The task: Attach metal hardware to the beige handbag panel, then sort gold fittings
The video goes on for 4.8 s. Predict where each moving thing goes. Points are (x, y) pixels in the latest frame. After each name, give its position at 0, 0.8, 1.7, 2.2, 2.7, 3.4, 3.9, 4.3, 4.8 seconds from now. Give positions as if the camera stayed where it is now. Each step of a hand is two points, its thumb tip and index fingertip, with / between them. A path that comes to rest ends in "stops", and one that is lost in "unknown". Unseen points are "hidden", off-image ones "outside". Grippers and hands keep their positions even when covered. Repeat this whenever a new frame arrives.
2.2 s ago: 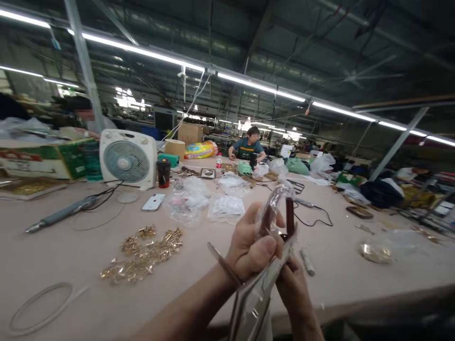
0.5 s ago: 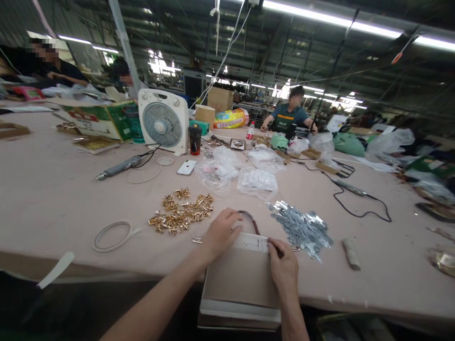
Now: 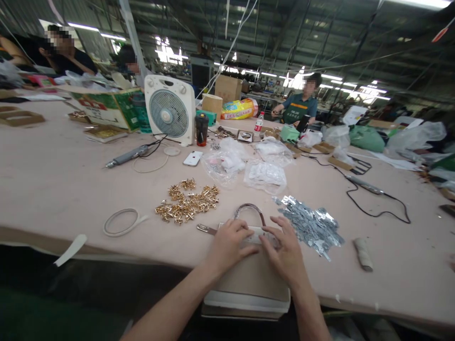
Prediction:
beige handbag panel with brown handle: (247, 271) (250, 266) (260, 261) (256, 260) (251, 266) stops
small silver backing plate: hidden hidden hidden (331, 247) (299, 245) (248, 242) (246, 243) (246, 246) (253, 233)
left hand: (257, 250)/(255, 234) (253, 244)/(252, 232) (250, 236)/(249, 233) (249, 231)/(250, 226) (246, 230)/(249, 233) (246, 233)/(250, 226) (246, 232)/(251, 228) (245, 231)/(251, 228) (256, 252)/(250, 229)
right hand: (265, 237)/(263, 230) (262, 233)/(259, 224) (336, 250)/(329, 243) (334, 251)/(335, 251) unknown

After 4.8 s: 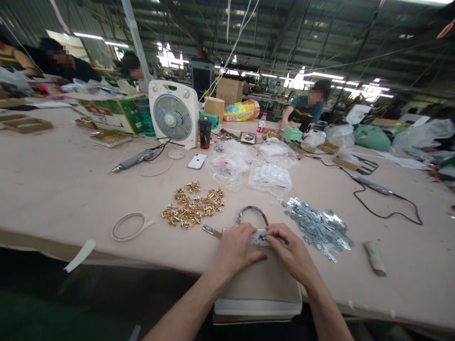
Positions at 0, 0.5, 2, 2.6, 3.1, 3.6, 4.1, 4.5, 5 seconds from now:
tape-wrapped cylindrical pressing tool: (375, 258) (375, 258) (375, 258) (376, 255) (334, 239) (290, 222) (273, 229) (269, 228) (267, 230)
small silver backing plate: (262, 237) (255, 237) (257, 240) (259, 242) (255, 243) (256, 243) (256, 239) hidden hidden
left hand: (265, 257)/(258, 233) (267, 256)/(259, 233) (264, 254)/(260, 233) (263, 257)/(261, 240) (256, 248)/(260, 243) stops
right hand: (269, 237)/(268, 240) (260, 237)/(259, 240) (279, 253)/(276, 250) (356, 248)/(372, 242) unknown

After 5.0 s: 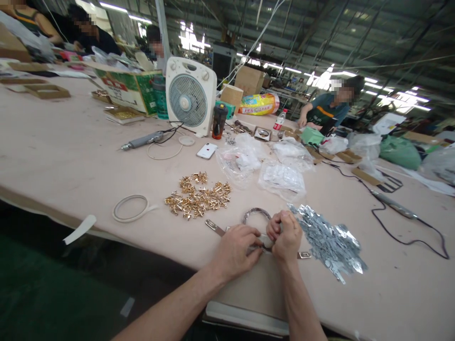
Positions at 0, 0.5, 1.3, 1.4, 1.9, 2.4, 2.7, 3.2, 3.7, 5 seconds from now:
tape-wrapped cylindrical pressing tool: (274, 236) (275, 242) (290, 261) (286, 261) (272, 253) (282, 249) (270, 246) (269, 246) (268, 239) (269, 254)
left hand: (261, 251)/(264, 248) (261, 251)/(265, 249) (270, 269)/(268, 240) (269, 267)/(268, 241) (265, 261)/(266, 247) (270, 269)/(267, 238) (268, 267)/(265, 243) (266, 264)/(265, 243) (271, 268)/(262, 244) (267, 256)/(263, 247)
right hand: (284, 212)/(279, 223) (272, 236)/(270, 249) (320, 256)/(299, 263) (312, 257)/(291, 264) (278, 248)/(267, 260) (304, 231)/(292, 245) (285, 224)/(277, 241) (281, 228)/(275, 247) (277, 208)/(272, 224) (275, 246)/(267, 261)

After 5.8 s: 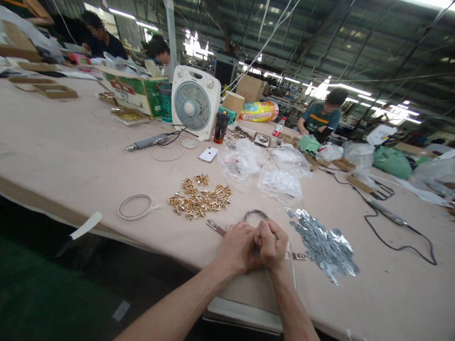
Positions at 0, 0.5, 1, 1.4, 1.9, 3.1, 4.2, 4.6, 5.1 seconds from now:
beige handbag panel with brown handle: (252, 279) (254, 280) (261, 276) (258, 277) (258, 273) (262, 264) (260, 274) (257, 270) (259, 275)
tape-wrapped cylindrical pressing tool: (262, 241) (266, 246) (332, 297) (354, 319) (386, 319) (372, 298) stops
small silver backing plate: hidden hidden hidden hidden hidden hidden (330, 270) (334, 272) (299, 255)
left hand: (264, 257)/(259, 244) (264, 255)/(261, 245) (267, 259)/(269, 237) (289, 270)/(289, 254) (290, 262)/(286, 251) (291, 250)/(285, 252) (291, 263)/(286, 248) (292, 261)/(288, 249) (293, 266)/(287, 248)
right hand: (265, 224)/(263, 242) (262, 228)/(262, 245) (368, 282)/(354, 294) (389, 304)/(379, 315) (414, 299)/(405, 301) (344, 274)/(338, 266) (335, 270)/(332, 270) (342, 272)/(336, 272) (307, 256)/(299, 257)

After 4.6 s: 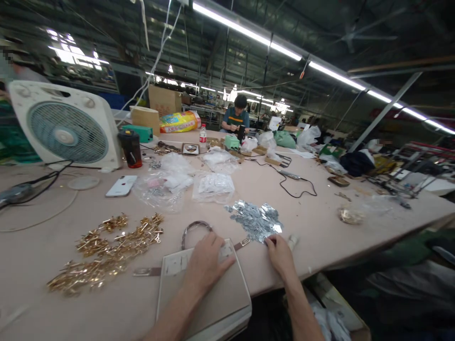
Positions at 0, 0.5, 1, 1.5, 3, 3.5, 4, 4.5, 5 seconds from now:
tape-wrapped cylindrical pressing tool: (292, 242) (292, 242) (292, 242) (292, 242) (232, 234) (225, 241) (241, 250) (229, 250) (228, 247)
small silver backing plate: (267, 242) (236, 247) (227, 248) (226, 253) (228, 253) (228, 255) stops
left hand: (231, 257)/(226, 249) (233, 262)/(225, 249) (232, 259)/(224, 250) (231, 260)/(225, 247) (223, 256)/(224, 240) (221, 257)/(221, 247) (235, 275)/(226, 251) (232, 269)/(224, 254) (234, 272)/(224, 254)
right hand: (270, 238)/(268, 240) (238, 246)/(236, 249) (227, 248)/(227, 251) (227, 250)/(229, 252) (237, 212)/(234, 221) (228, 223)/(227, 236) (254, 230)/(248, 241) (233, 233)/(229, 248) (233, 228)/(233, 245)

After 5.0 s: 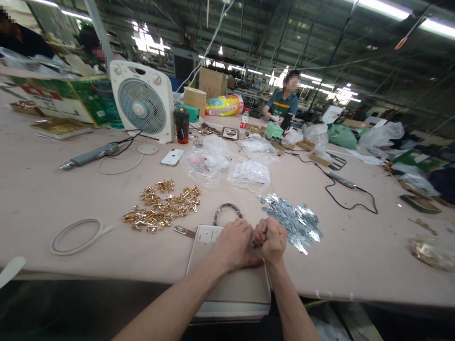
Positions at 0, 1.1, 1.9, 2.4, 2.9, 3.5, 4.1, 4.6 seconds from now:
beige handbag panel with brown handle: (228, 271) (232, 258) (229, 268) (232, 277) (228, 282) (221, 281) (219, 285) (218, 285)
tape-wrapped cylindrical pressing tool: (263, 237) hidden (346, 254) stops
small silver backing plate: hidden hidden (304, 243) (300, 245) (295, 248) (220, 248) (217, 242) (197, 240)
left hand: (261, 262)/(254, 241) (262, 255)/(260, 234) (262, 259)/(261, 235) (262, 265)/(258, 243) (207, 257)/(208, 236) (206, 250)/(204, 244) (210, 258)/(206, 237) (210, 255)/(207, 237)

